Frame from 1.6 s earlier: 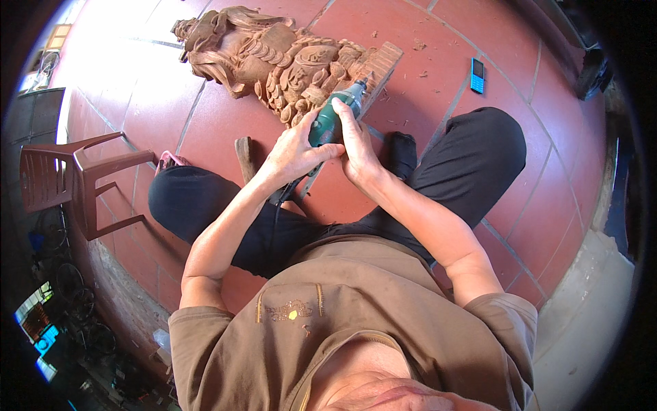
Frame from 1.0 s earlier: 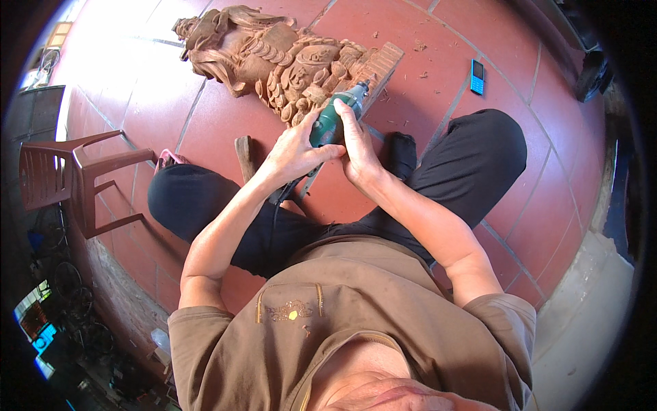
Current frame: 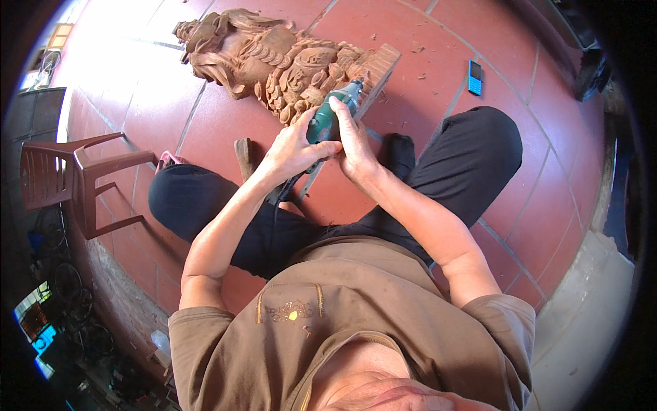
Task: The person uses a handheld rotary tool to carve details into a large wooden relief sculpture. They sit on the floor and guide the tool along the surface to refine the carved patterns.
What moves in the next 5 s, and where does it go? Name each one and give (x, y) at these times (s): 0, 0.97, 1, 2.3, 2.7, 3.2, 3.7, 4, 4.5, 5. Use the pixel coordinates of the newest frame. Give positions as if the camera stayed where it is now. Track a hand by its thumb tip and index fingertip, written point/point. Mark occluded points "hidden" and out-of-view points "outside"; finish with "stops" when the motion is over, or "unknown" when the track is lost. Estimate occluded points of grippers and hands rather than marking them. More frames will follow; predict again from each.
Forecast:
left hand: (336, 147)/(318, 109) (333, 153)/(313, 114) (333, 153)/(313, 114) (341, 159)/(321, 119) (343, 159)/(325, 121) (339, 153)/(318, 112) (342, 152)/(321, 112) (345, 154)/(327, 114) (337, 151)/(314, 112) (345, 155)/(327, 116)
right hand: (339, 97)/(327, 107) (330, 104)/(322, 115) (331, 104)/(323, 115) (341, 109)/(332, 113) (344, 110)/(334, 115) (337, 103)/(327, 111) (339, 103)/(330, 109) (343, 105)/(334, 108) (336, 103)/(325, 111) (345, 106)/(335, 110)

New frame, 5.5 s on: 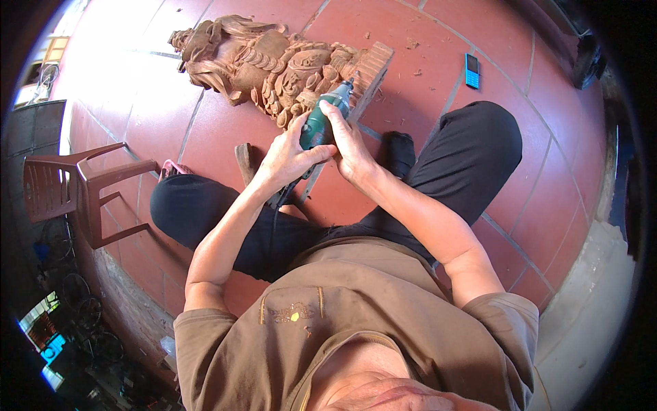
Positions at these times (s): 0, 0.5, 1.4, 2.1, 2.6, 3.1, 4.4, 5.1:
green rotary carving tool: (317, 122) (325, 122) (319, 117) (331, 122) (324, 120) stops
left hand: (332, 151)/(309, 114) (339, 152)/(319, 113) (336, 146)/(311, 109) (344, 152)/(325, 111) (338, 150)/(317, 110) stops
right hand: (328, 102)/(320, 111) (335, 103)/(327, 109) (329, 97)/(320, 106) (340, 104)/(333, 108) (336, 101)/(326, 108) (331, 97)/(321, 107) stops

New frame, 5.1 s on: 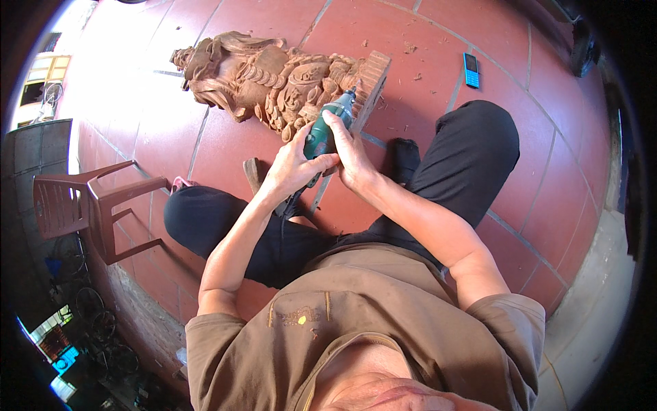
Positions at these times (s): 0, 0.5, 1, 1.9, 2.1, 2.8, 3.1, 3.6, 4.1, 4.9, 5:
left hand: (338, 159)/(316, 124) (339, 160)/(319, 125) (345, 162)/(324, 122) (343, 159)/(323, 120) (348, 161)/(328, 120) (347, 161)/(326, 121) (341, 156)/(318, 121) (341, 156)/(319, 120) stops
right hand: (330, 112)/(322, 123) (333, 113)/(327, 120) (338, 115)/(331, 121) (336, 114)/(329, 121) (344, 115)/(335, 123) (339, 116)/(334, 120) (332, 111)/(326, 118) stops

